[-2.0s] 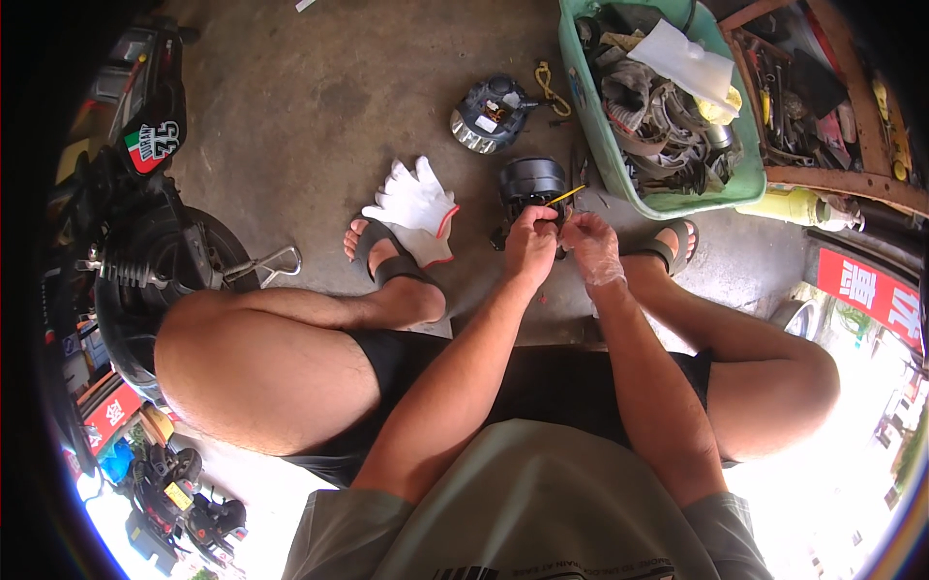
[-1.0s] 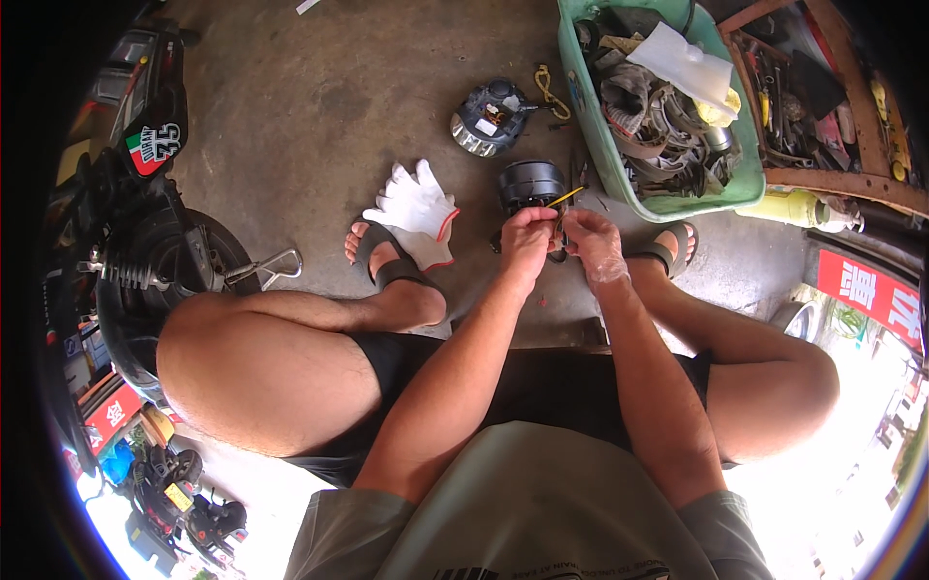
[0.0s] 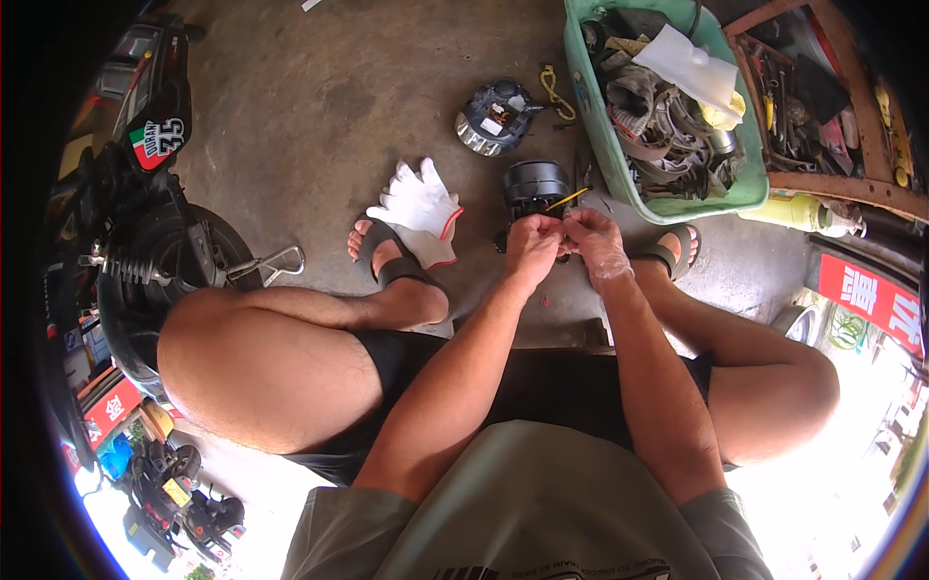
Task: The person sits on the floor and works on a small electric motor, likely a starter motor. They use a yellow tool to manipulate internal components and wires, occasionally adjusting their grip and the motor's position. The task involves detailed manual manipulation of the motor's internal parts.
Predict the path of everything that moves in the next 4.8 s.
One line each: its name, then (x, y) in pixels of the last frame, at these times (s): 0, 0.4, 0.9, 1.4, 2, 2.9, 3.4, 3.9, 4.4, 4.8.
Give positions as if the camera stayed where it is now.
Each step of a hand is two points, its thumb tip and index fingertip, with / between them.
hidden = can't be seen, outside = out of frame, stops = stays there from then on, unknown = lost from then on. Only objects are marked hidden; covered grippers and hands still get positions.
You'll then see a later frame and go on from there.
left hand: (562, 224)/(563, 227) (560, 220)/(559, 224) (571, 227)/(566, 224) (564, 227)/(564, 225) (550, 220)/(550, 221) (555, 210)/(554, 211) (551, 209)/(549, 210) (557, 215)/(555, 212) (563, 221)/(559, 220) (562, 221)/(558, 223)
right hand: (566, 220)/(567, 218) (573, 220)/(573, 219) (571, 217)/(572, 216) (576, 218)/(575, 216) (595, 213)/(592, 212) (578, 210)/(576, 201) (570, 214)/(578, 201) (576, 218)/(578, 214) stops

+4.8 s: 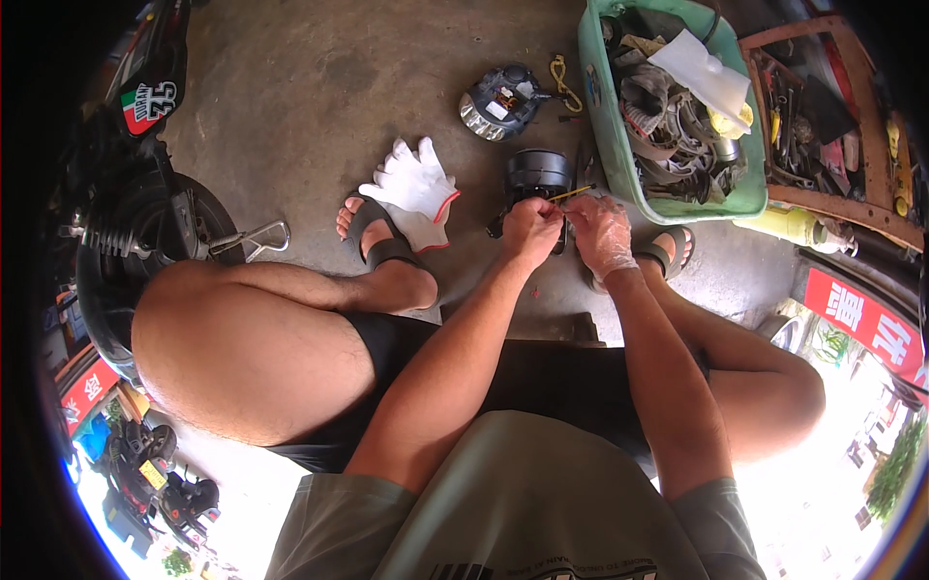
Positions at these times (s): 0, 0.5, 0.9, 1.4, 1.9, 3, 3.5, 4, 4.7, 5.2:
right hand: (575, 213)/(574, 209) (569, 217)/(572, 213) (568, 216)/(563, 218) (567, 222)/(568, 214) (571, 218)/(571, 213) (587, 218)/(588, 216) (572, 218)/(573, 211) (563, 219)/(563, 226) (567, 217)/(567, 208) (568, 214)/(570, 215)

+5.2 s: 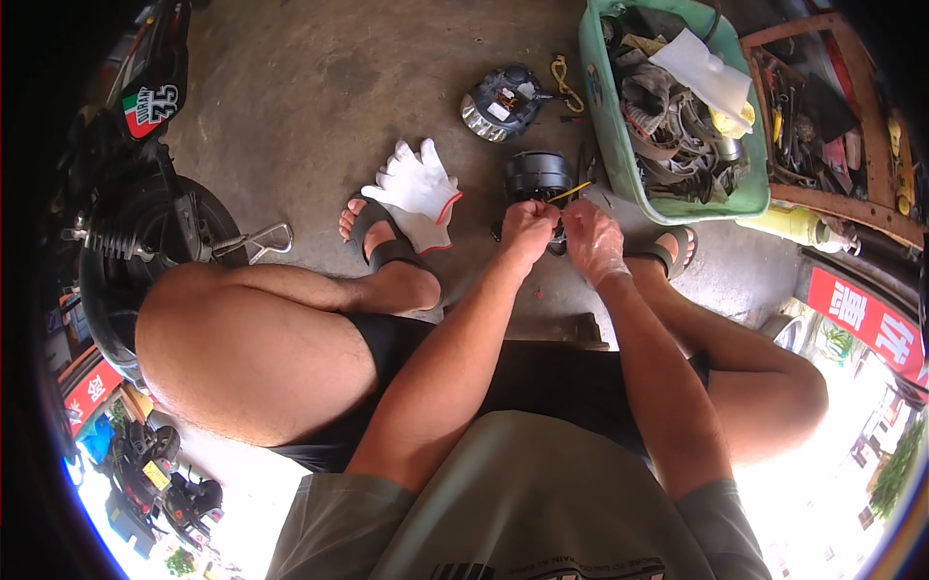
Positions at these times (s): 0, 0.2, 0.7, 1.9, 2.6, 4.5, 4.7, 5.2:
black motor housing with wires: (539, 190) (540, 191) (542, 189) (542, 188) (543, 188) (511, 179) (533, 180) (531, 178)
left hand: (558, 210)/(559, 216) (558, 215)/(557, 220) (560, 204)/(559, 215) (562, 205)/(559, 216) (560, 209)/(561, 217) (518, 191)/(517, 201) (544, 196)/(543, 205) (549, 197)/(546, 206)
right hand: (571, 215)/(573, 215) (565, 220)/(565, 228) (571, 220)/(574, 206) (570, 220)/(573, 209) (571, 221)/(567, 217) (549, 193)/(550, 204) (589, 196)/(593, 196) (564, 213)/(566, 198)

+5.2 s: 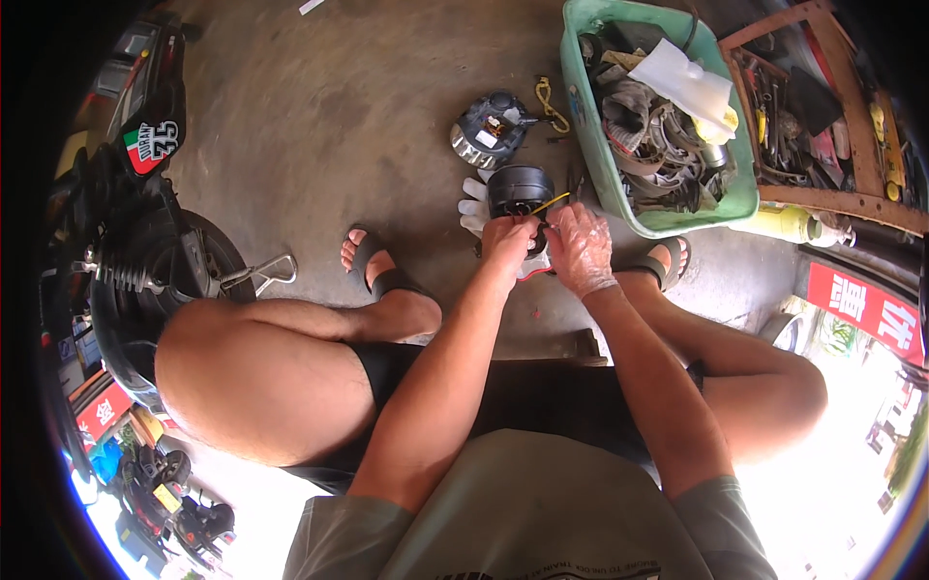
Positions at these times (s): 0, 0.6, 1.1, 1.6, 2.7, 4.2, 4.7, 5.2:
right hand: (554, 234)/(554, 220) (552, 228)/(554, 220) (550, 227)/(549, 235) (555, 229)/(552, 224) (554, 226)/(553, 220) (552, 230)/(554, 239) (554, 226)/(555, 219) (549, 233)/(551, 239)

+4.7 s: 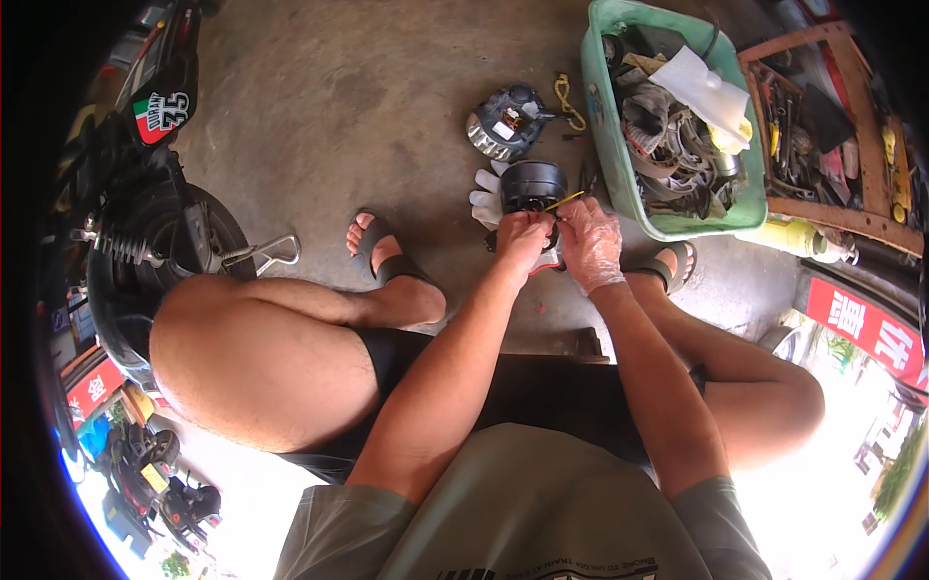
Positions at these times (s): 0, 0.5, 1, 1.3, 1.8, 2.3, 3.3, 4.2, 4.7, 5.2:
left hand: (553, 215)/(552, 226) (551, 218)/(551, 225) (552, 217)/(552, 225) (553, 218)/(552, 227) (555, 215)/(554, 225) (553, 222)/(556, 225) (560, 230)/(559, 220) (547, 234)/(541, 231) (547, 227)/(541, 227) (539, 223)/(535, 225)
right hand: (566, 222)/(567, 215) (559, 229)/(561, 235) (563, 224)/(562, 217) (564, 223)/(565, 222) (569, 218)/(568, 215) (562, 225)/(565, 226) (561, 221)/(557, 220) (559, 233)/(557, 231) (594, 228)/(589, 228) (592, 250)/(599, 247)

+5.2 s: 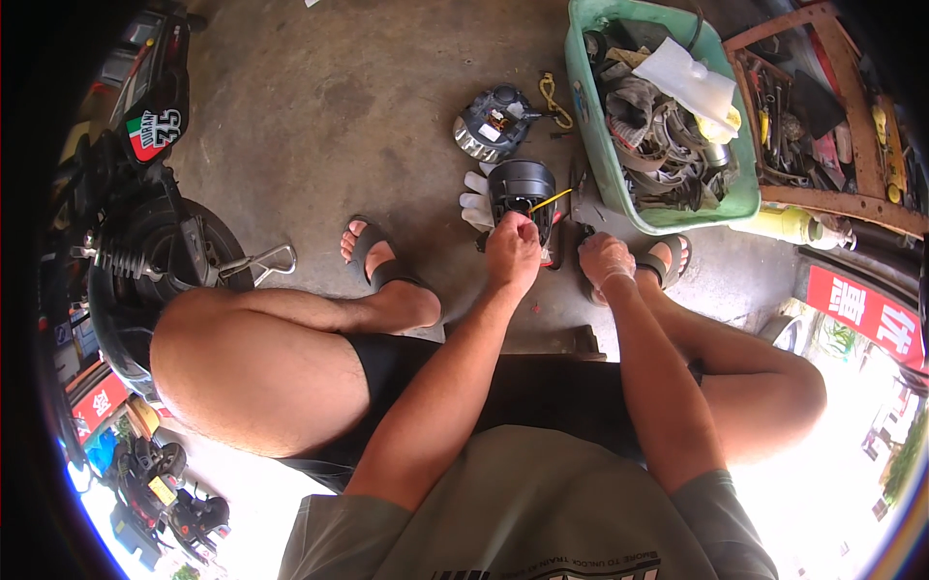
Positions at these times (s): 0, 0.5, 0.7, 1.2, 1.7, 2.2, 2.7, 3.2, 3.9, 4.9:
black electrical tape roll: (585, 235) (580, 230) (571, 223) (561, 230) (564, 231) (567, 231) (564, 233) (554, 240) stops
left hand: (531, 222)/(526, 224) (535, 221)/(533, 227) (537, 220)/(535, 224) (550, 226)/(551, 224) (551, 233)/(553, 238) (550, 232)/(558, 235) (549, 237)/(551, 236) (538, 237)/(536, 236) (538, 240)/(537, 233) (542, 243)/(536, 234)
right hand: (586, 247)/(593, 244) (577, 244)/(580, 245) (574, 235)/(574, 236) (573, 248)/(571, 240) (568, 245)/(570, 232) (578, 236)/(572, 229) (578, 237)/(574, 234) (556, 238)/(554, 236) (549, 236)/(549, 236) (552, 230)/(553, 234)

